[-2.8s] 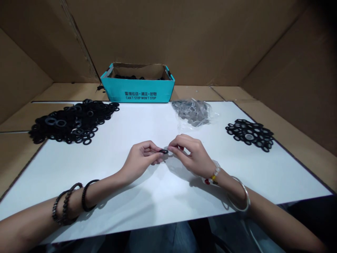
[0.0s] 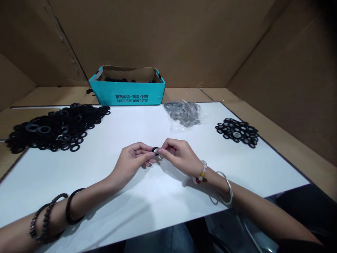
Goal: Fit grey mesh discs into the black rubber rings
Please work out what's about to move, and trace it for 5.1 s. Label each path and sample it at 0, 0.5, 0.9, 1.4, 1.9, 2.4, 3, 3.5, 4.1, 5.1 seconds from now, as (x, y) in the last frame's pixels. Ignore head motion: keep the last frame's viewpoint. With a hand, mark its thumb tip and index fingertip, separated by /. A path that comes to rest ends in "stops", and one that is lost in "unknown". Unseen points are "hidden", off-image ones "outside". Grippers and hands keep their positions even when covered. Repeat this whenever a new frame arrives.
black rubber ring: (156, 150) (157, 153) (156, 152) (156, 153) (155, 153) (155, 153) (153, 153) (153, 155) (153, 154) (242, 125)
left hand: (156, 153)/(152, 153) (158, 156)/(157, 158) (154, 153)/(151, 154) (153, 154)/(152, 154) (156, 153)/(156, 156) (154, 153)/(154, 156) (156, 153)/(154, 156) (156, 155)/(155, 157) (157, 153)/(155, 155) (97, 113)/(92, 113)
right hand: (158, 151)/(163, 155) (157, 152)/(158, 155) (158, 153)/(159, 155) (156, 156)/(160, 160) (158, 154)/(164, 161) (158, 154)/(163, 160) (157, 155)/(158, 160) (155, 159)/(163, 167) (154, 156)/(155, 150) (229, 123)/(240, 127)

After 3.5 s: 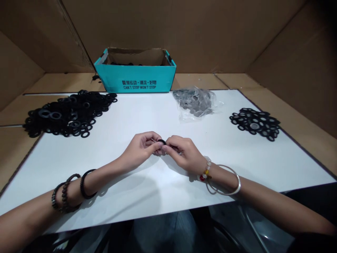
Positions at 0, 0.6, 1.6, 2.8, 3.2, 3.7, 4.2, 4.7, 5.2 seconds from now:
black rubber ring: (162, 143) (162, 142) (262, 115) hidden hidden hidden hidden hidden hidden
black rubber ring: hidden hidden hidden hidden (147, 124) (160, 138) stops
grey mesh disc: hidden hidden hidden hidden (182, 111) (160, 139) (162, 141) (164, 142) (162, 140)
black rubber ring: hidden hidden hidden hidden (140, 95) (147, 96) stops
left hand: (165, 143)/(163, 146) (165, 142)/(163, 144) (104, 99)/(99, 99) unknown
right hand: (163, 147)/(171, 156) (163, 144)/(164, 139) (247, 112)/(260, 117) (196, 107)/(193, 110) (185, 111)/(184, 112) (163, 138)/(166, 141) stops

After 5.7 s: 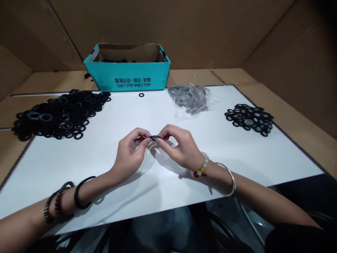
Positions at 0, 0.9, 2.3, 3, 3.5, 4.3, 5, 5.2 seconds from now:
black rubber ring: (155, 138) (155, 139) (157, 141) (158, 148) (159, 148) (157, 141) (163, 145) (163, 146)
left hand: (151, 138)/(151, 139) (151, 139)/(151, 140) (157, 141)/(154, 143) (158, 149)/(160, 153) (156, 150)/(161, 155) (160, 142)/(158, 145) (168, 145)/(164, 149) (168, 146)/(165, 150)
right hand: (159, 139)/(161, 143) (159, 140)/(158, 143) (157, 144)/(161, 146) (159, 146)/(165, 151) (162, 146)/(166, 151) (160, 145)/(164, 152) (168, 147)/(174, 154) (168, 147)/(173, 155)

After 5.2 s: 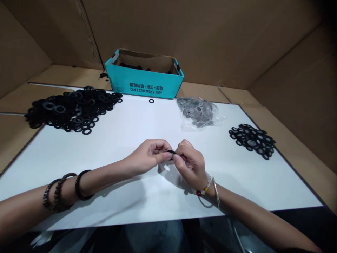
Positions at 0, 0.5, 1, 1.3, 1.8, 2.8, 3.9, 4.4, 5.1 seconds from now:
black rubber ring: (171, 154) (169, 148) (167, 152) (167, 153) (168, 151) (166, 156) (163, 153) (164, 153) (166, 154)
left hand: (175, 155)/(171, 158) (170, 149)/(168, 151) (170, 152)/(166, 154) (168, 152)/(166, 154) (170, 152)/(168, 153) (169, 158)/(167, 161) (167, 154)/(165, 156) (167, 155)/(165, 155) (173, 158)/(165, 160)
right hand: (176, 155)/(180, 164) (173, 152)/(177, 160) (168, 157)/(178, 167) (170, 157)/(180, 169) (172, 151)/(172, 163) (169, 158)/(168, 169) (165, 154)/(165, 166) (167, 154)/(171, 165) (169, 155)/(173, 168)

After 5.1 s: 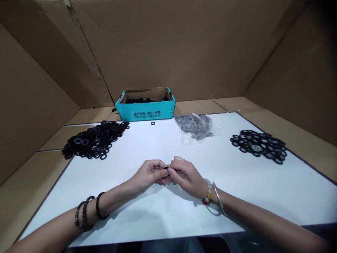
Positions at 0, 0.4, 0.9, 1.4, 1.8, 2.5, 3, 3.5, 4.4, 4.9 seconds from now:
left hand: (173, 171)/(168, 175) (169, 167)/(166, 171) (169, 168)/(168, 172) (169, 171)/(164, 170) (168, 170)/(168, 171) (165, 168)/(164, 159) (165, 169)/(166, 161) (164, 166)/(165, 160) (165, 169)/(161, 159) (169, 171)/(158, 157)
right hand: (169, 169)/(175, 182) (168, 168)/(173, 178) (169, 168)/(172, 177) (171, 170)/(174, 179) (171, 169)/(170, 174) (168, 167)/(170, 177) (170, 166)/(173, 177) (170, 171)/(164, 164) (168, 173)/(164, 165) (162, 174)/(165, 163)

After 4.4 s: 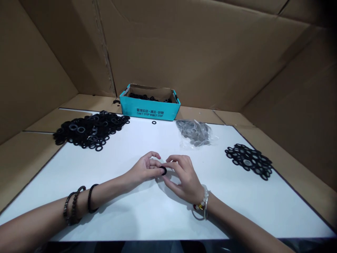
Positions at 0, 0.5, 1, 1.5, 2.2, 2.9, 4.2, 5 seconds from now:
black rubber ring: (163, 171) (162, 169) (164, 169) (163, 170) (161, 167) (163, 169) (162, 167) (164, 159)
grey mesh disc: (163, 171) (161, 169) (163, 170) (162, 170) (161, 167) (162, 169) hidden (164, 159)
left hand: (164, 170)/(160, 159) (168, 172)/(157, 156) (170, 172)/(160, 156) (167, 170)/(157, 156) (166, 168)/(154, 156) (163, 172)/(155, 158) (164, 168)/(154, 159) (164, 162)/(162, 162)
right hand: (166, 174)/(163, 166) (160, 174)/(164, 164) (163, 176)/(163, 162) (163, 177)/(161, 163) (157, 173)/(163, 166) (163, 175)/(159, 166) (163, 163)/(167, 169) (171, 156)/(174, 165)

